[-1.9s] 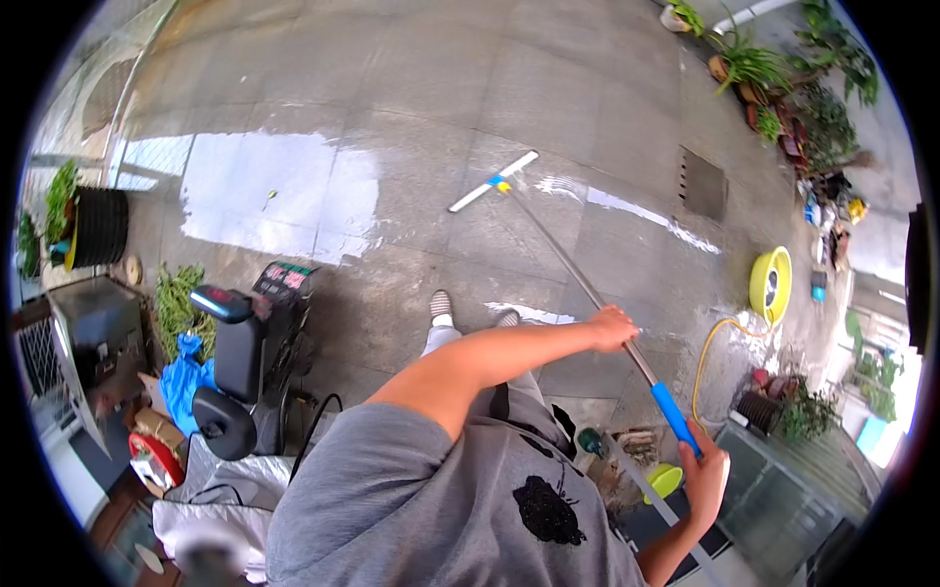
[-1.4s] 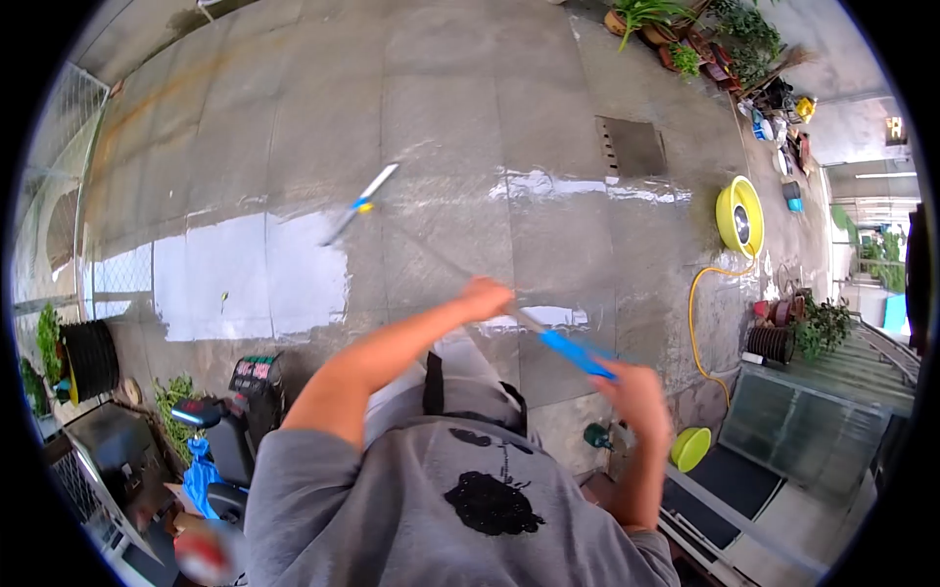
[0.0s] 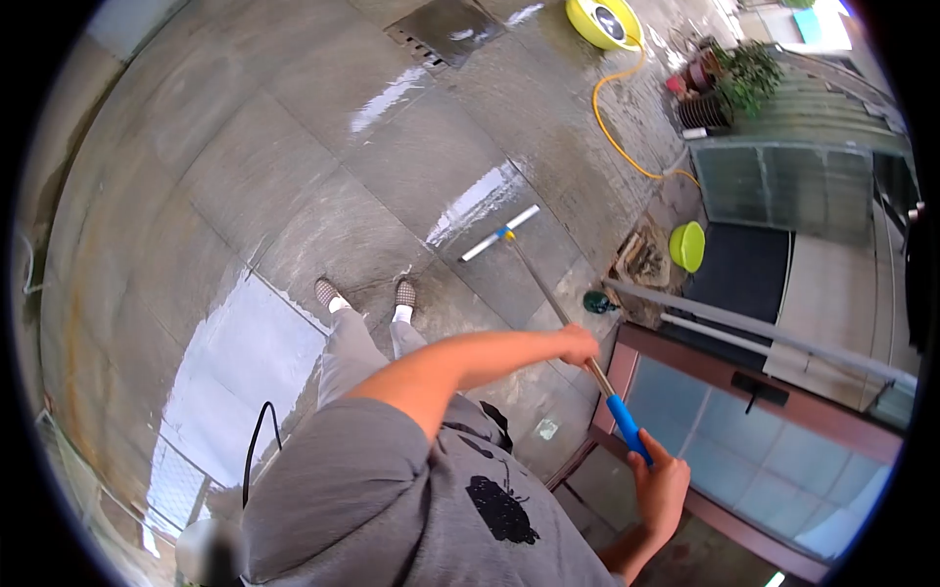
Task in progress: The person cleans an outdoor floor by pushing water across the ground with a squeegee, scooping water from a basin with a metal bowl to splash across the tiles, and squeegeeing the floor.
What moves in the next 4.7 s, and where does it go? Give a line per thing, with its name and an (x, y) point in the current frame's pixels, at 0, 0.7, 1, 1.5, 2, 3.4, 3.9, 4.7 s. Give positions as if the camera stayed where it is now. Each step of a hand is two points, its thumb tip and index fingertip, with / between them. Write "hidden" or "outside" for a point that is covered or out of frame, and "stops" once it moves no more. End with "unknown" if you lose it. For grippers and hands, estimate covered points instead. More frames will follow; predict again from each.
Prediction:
long floor squeegee with blue grip: (555, 305) (213, 273) (189, 363) (161, 337) (128, 372) (41, 330) (102, 493) (164, 526)
left hand: (582, 371)/(582, 365) (274, 281)/(276, 273) (248, 339)/(245, 333) (229, 281)/(224, 273) (166, 340)/(164, 335) (59, 276)/(60, 278) (92, 443)/(95, 444) (151, 476)/(154, 478)
right hand: (636, 456)/(648, 433) (323, 336)/(312, 309) (267, 372)/(251, 355) (182, 345)/(165, 314) (136, 331)/(129, 324) unknown

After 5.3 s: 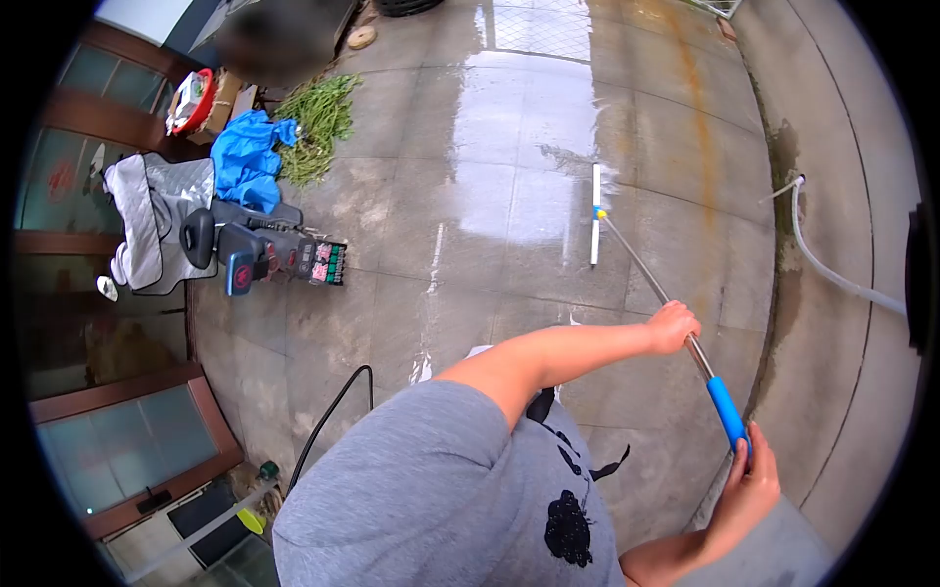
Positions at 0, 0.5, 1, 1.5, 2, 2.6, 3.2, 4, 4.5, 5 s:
long floor squeegee with blue grip: (658, 291) (612, 185) (486, 92) (654, 81) (712, 123) (633, 65) (701, 139) (747, 439) (765, 330) (677, 70)
left hand: (686, 342)/(689, 339) (648, 245)/(645, 241) (528, 137)/(527, 134) (690, 134)/(695, 133) (744, 190)/(746, 190) (634, 125)/(637, 129) (688, 199)/(691, 200) (684, 486)/(687, 486) (726, 388)/(728, 385) (655, 112)/(655, 113)
right hand: (745, 442)/(756, 427) (737, 294)/(742, 281) (611, 101)/(612, 97) (769, 116)/(769, 121) (833, 128)/(833, 140) (721, 117)/(722, 123) (777, 232)/(776, 234) (765, 524)/(759, 528) (813, 451)/(802, 459) (716, 127)/(719, 134)

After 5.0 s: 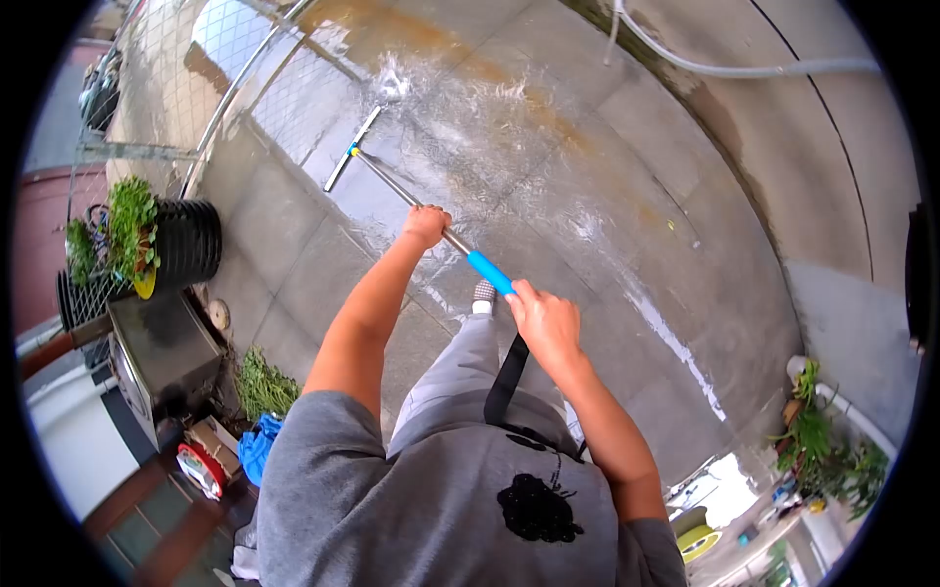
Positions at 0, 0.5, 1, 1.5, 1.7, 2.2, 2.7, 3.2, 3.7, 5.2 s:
long floor squeegee with blue grip: (407, 197) (521, 209) (335, 240) (305, 290) (349, 238) (555, 248) (593, 478) (435, 401) (236, 350) (179, 244)
left hand: (443, 229)/(444, 227) (590, 252)/(589, 249) (408, 240)/(408, 238) (365, 278)/(365, 274) (425, 237)/(427, 233) (599, 296)/(606, 293) (601, 511)/(603, 507) (479, 413)/(486, 409) (284, 342)/(287, 338) (224, 239)/(228, 237)
right hand: (512, 298)/(523, 296) (723, 336)/(728, 339) (443, 253)/(462, 261) (387, 267)/(403, 262) (487, 238)/(503, 241) (635, 452)/(642, 457) outside (510, 535)/(516, 541) (267, 402)/(274, 401) (179, 238)/(183, 234)

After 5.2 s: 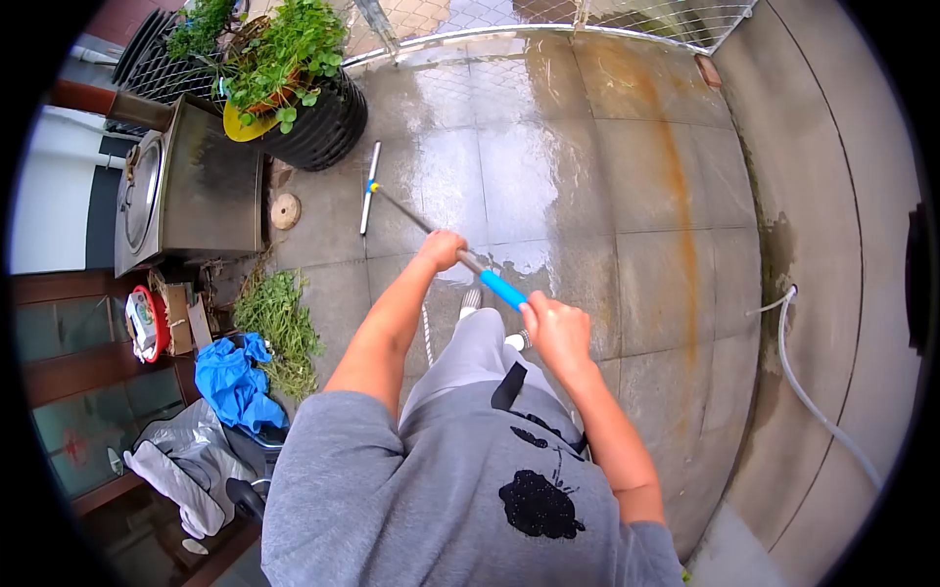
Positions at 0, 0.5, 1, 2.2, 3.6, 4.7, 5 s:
long floor squeegee with blue grip: (426, 226) (560, 149) (703, 317) (692, 282) (765, 222) (746, 306) (735, 309)
left hand: (461, 253)/(464, 252) (590, 207)/(596, 206) (666, 387)/(676, 389) (646, 325)/(650, 324) (734, 263)/(736, 265) (696, 313)/(698, 317) (687, 308)/(689, 313)
right hand: (524, 307)/(538, 312) (683, 251)/(683, 257) (699, 465)/(698, 466) (670, 420)/(672, 424) (755, 277)/(761, 283) (700, 339)/(705, 349) (686, 362)/(695, 370)

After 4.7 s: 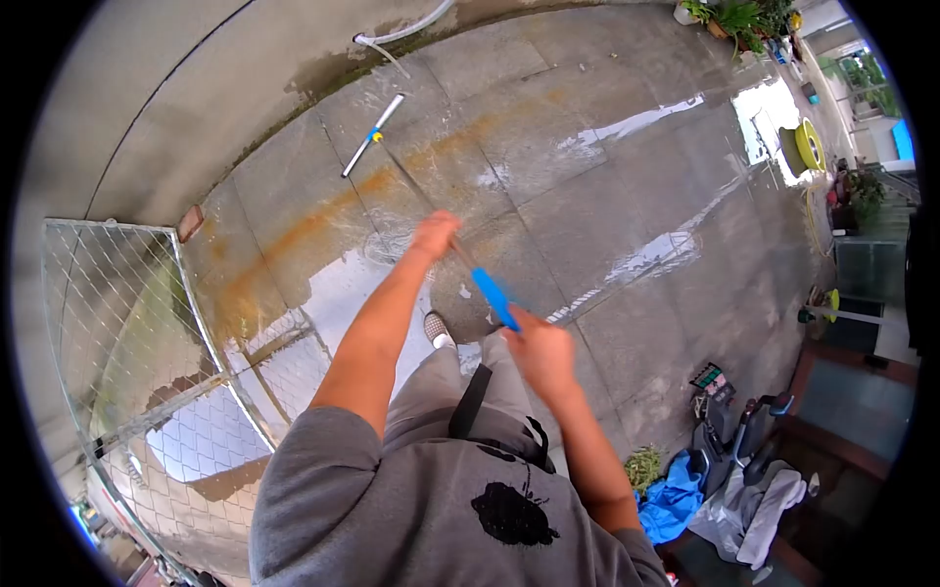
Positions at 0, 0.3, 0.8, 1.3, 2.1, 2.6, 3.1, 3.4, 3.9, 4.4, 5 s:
long floor squeegee with blue grip: (426, 203) (437, 217) (664, 275) (718, 376) (643, 99) (721, 170) (772, 210) (783, 187) (716, 83) (785, 165) (746, 80)
left hand: (458, 238)/(460, 231) (457, 249)/(460, 244) (651, 315)/(656, 313) (697, 426)/(697, 422) (619, 141)/(625, 141) (715, 228)/(718, 228) (763, 269)/(761, 266) (778, 235)/(776, 233) (693, 115)/(694, 115) (791, 201)/(789, 200) (732, 110)/(734, 111)
right hand: (512, 336)/(519, 312) (541, 329)/(545, 305) (741, 395)/(744, 392) (748, 503)/(747, 501) (709, 179)/(711, 178) (803, 256)/(802, 257) (840, 274)/(839, 276) (850, 246)/(848, 249) (767, 141)/(767, 143) (854, 219)/(852, 224) (789, 126)/(789, 128)

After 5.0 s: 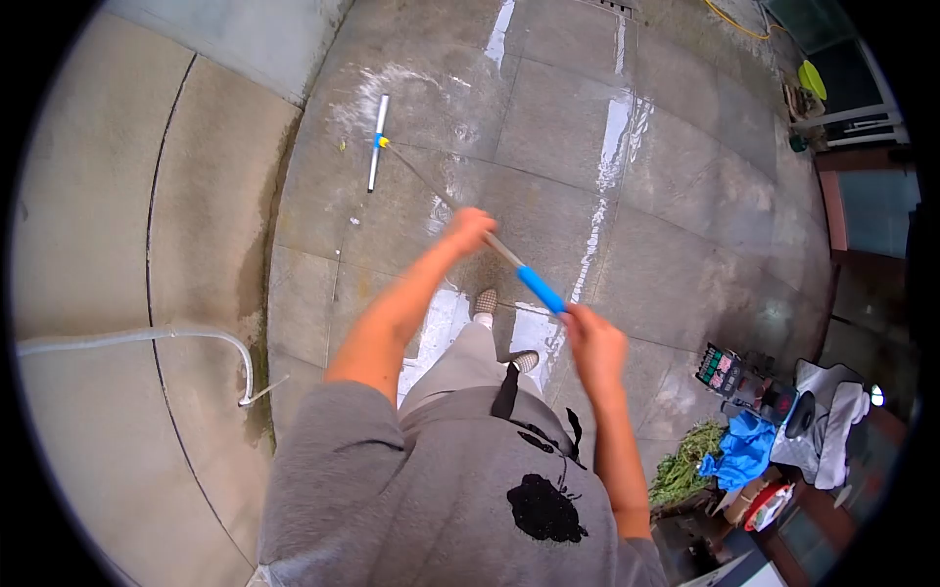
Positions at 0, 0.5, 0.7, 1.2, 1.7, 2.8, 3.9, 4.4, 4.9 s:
long floor squeegee with blue grip: (448, 201) (569, 254) (638, 274) (609, 108) (655, 80) outside outside outside outside
left hand: (488, 238)/(492, 235) (607, 306)/(606, 301) (661, 338)/(663, 334) (611, 168)/(613, 164) (670, 137)/(670, 132) (628, 23)/(626, 20) outside outside outside
right hand: (571, 319)/(576, 313) (707, 419)/(718, 407) (732, 466)/(747, 441) (721, 211)/(721, 194) (777, 176)/(775, 162) (718, 3)/outside outside outside outside

